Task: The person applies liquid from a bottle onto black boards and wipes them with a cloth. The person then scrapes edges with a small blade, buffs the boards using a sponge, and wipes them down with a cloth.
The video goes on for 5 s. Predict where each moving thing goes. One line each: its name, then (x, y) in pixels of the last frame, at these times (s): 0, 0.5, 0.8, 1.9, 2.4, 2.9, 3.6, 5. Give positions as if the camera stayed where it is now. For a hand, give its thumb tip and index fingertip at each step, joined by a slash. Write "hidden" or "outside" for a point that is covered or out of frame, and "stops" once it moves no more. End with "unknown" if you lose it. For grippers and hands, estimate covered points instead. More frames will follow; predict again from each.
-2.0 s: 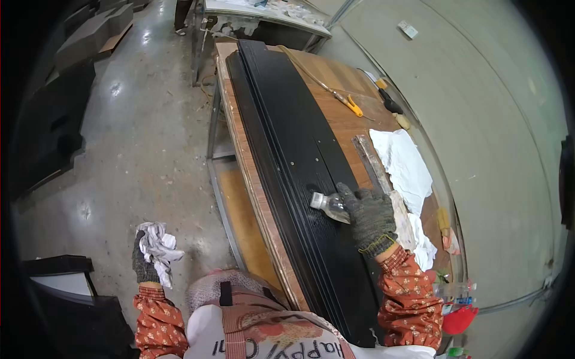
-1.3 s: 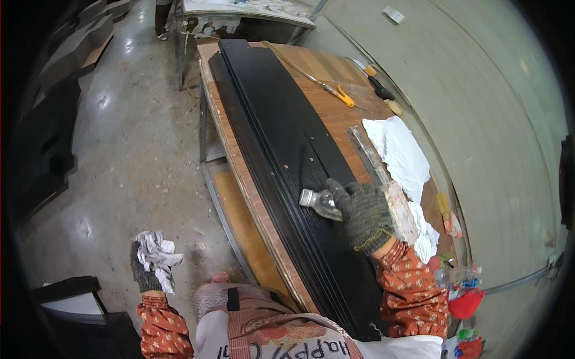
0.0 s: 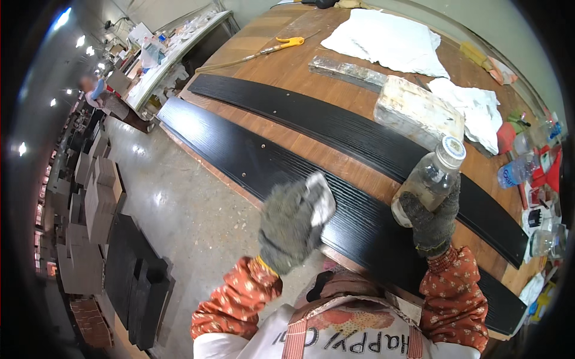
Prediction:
small clear bottle with white cap: (429, 182) (426, 183) (426, 180) (431, 188) (433, 188) (429, 191) (432, 192) (235, 123)
crumpled grayish-white wiping cloth: (320, 199) (269, 172) (254, 157) (330, 189) (314, 176) (366, 207) (257, 142) (159, 123)
left hand: (315, 218)/(318, 187) (270, 192)/(266, 169) (265, 173)/(256, 155) (324, 203)/(332, 176) (315, 182)/(320, 173) (362, 227)/(380, 194) (251, 143)/(263, 136) (160, 124)/(162, 118)
right hand: (404, 198)/(435, 160) (394, 201)/(432, 160) (396, 198)/(430, 159) (437, 204)/(433, 168) (402, 198)/(423, 169) (402, 208)/(430, 176) (427, 191)/(451, 178) (241, 138)/(234, 98)

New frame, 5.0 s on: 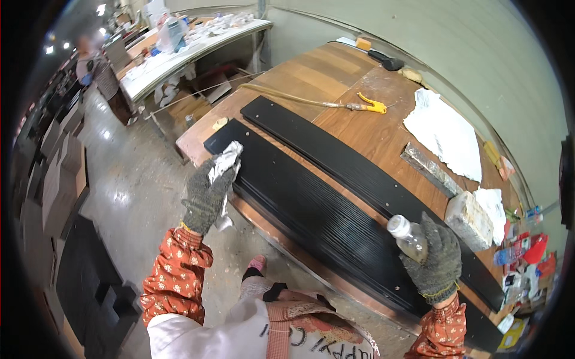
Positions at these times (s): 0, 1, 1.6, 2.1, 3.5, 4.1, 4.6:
small clear bottle with white cap: (409, 238) (340, 198) (393, 215) (457, 289) (458, 299) (456, 288) (455, 294)
crumpled grayish-white wiping cloth: (226, 166) (202, 164) (318, 184) (252, 146) (333, 208) (407, 277) (328, 204)
left hand: (231, 171)/(230, 156) (194, 161)/(201, 153) (307, 203)/(323, 182) (259, 157)/(263, 144) (322, 225)/(335, 207) (381, 285)/(406, 275) (315, 213)/(331, 193)
right hand: (406, 252)/(427, 216) (356, 220)/(354, 179) (382, 232)/(408, 200) (451, 288)/(471, 286) (456, 299)/(468, 292) (448, 287)/(464, 281) (452, 296)/(464, 292)

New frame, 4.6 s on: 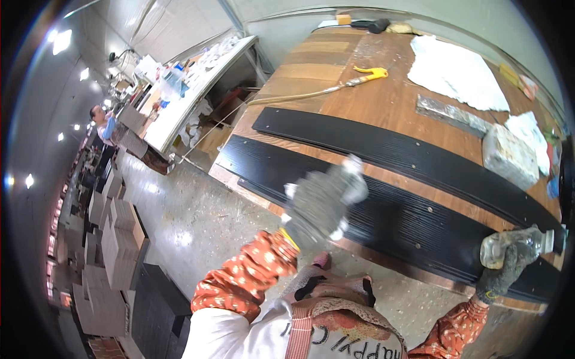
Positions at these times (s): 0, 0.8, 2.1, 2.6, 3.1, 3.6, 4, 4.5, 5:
small clear bottle with white cap: (514, 247) (519, 214) (254, 145) (254, 144) (268, 123) (448, 115) (485, 136) (473, 126) (473, 126)
crumpled grayish-white wiping cloth: (350, 184) (211, 157) (211, 245) (208, 227) (205, 183) (236, 155) (273, 159) (323, 152) (196, 147)
left hand: (340, 197)/(350, 172) (207, 153)/(213, 146) (200, 234)/(196, 231) (203, 224)/(200, 220) (209, 187)/(204, 174) (239, 163)/(237, 149) (268, 171)/(265, 149) (306, 163)/(308, 146) (198, 144)/(203, 141)
right hand: (510, 251)/(523, 242) (508, 213)/(519, 203) (268, 138)/(244, 129) (267, 138)/(244, 130) (278, 130)/(267, 108) (447, 116)/(453, 101) (484, 131)/(489, 129) (366, 195)/(371, 148) (322, 198)/(320, 147)

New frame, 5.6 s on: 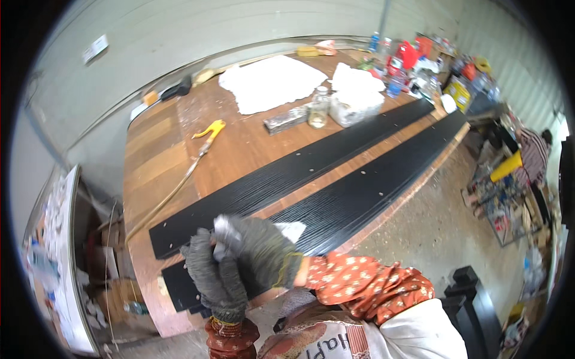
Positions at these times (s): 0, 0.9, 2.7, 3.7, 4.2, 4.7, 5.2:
crumpled grayish-white wiping cloth: (256, 233) (394, 159) (464, 113) (467, 190) (470, 212) (456, 255) (375, 292)
small metal scraper blade: hidden hidden hidden hidden hidden (446, 276) (337, 309)
left hand: (219, 260)/(204, 237) (379, 213)/(362, 170) (463, 113)/(457, 103) (464, 182)/(451, 185) (468, 214)/(463, 215) (457, 268)/(449, 270) (375, 306)/(359, 308)
right hand: (229, 248)/(219, 226) (385, 166)/(378, 148) (456, 121)/(456, 117) (475, 123)/(469, 123) (471, 179)/(469, 183) (473, 246)/(462, 258) (365, 306)/(348, 316)

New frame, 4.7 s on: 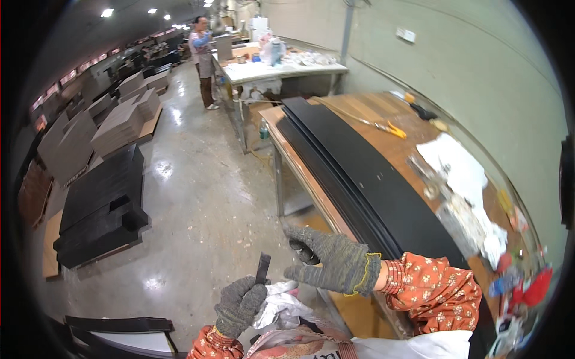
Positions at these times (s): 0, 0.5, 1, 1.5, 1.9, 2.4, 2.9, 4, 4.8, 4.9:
crumpled grayish-white wiping cloth: (281, 305) (287, 174) (264, 128) (272, 135) (274, 141) (275, 150) (276, 153) (277, 164) stops
small metal scraper blade: (263, 267) (291, 115) (299, 103) (293, 107) (294, 108) (295, 109) (292, 109) (296, 108) (291, 108) (291, 110)
left hand: (265, 289)/(267, 287) (275, 171)/(278, 166) (286, 137)/(295, 131) (296, 140)/(306, 134) (298, 145)/(307, 140) (302, 155)/(310, 149) (302, 160)/(309, 153) (297, 170)/(307, 172) (295, 173)/(304, 171) (294, 172)/(303, 170)
right hand: (288, 277)/(282, 246) (287, 127)/(282, 129) (299, 107)/(303, 101) (292, 110)/(296, 107) (293, 112)/(296, 108) (295, 113)/(298, 109) (293, 112)/(296, 107) (292, 114)/(298, 109) (283, 114)/(294, 107) (282, 116)/(294, 108)

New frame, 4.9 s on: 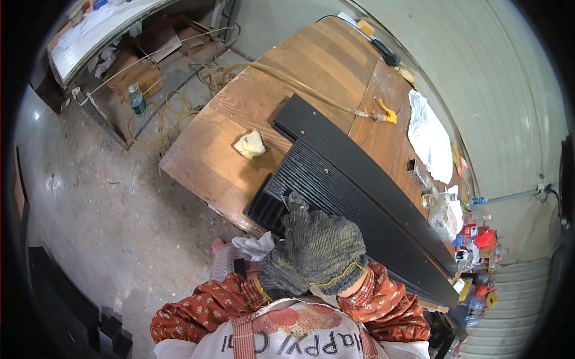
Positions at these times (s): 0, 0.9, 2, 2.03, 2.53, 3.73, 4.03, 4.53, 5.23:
crumpled grayish-white wiping cloth: (253, 247) (253, 246) (301, 204) (303, 203) (271, 172) (237, 181) (240, 207) (305, 148) (189, 182)
small metal scraper blade: (287, 201) (287, 188) (357, 163) (355, 163) (355, 165) (348, 166) (353, 166) (341, 161) (414, 190)
left hand: (311, 268)/(312, 251) (305, 266)/(310, 248) (356, 227)/(353, 218) (343, 220)/(340, 211) (265, 181)/(259, 166) (233, 204)/(228, 183) (226, 181)/(222, 167) (304, 163)/(290, 148) (173, 188)/(161, 152)
right hand: (284, 237)/(296, 197) (285, 233)/(297, 191) (365, 172)/(365, 161) (363, 173)/(363, 162) (359, 176)/(360, 165) (352, 178)/(352, 171) (358, 175)/(358, 163) (344, 171)/(340, 165) (415, 197)/(414, 192)

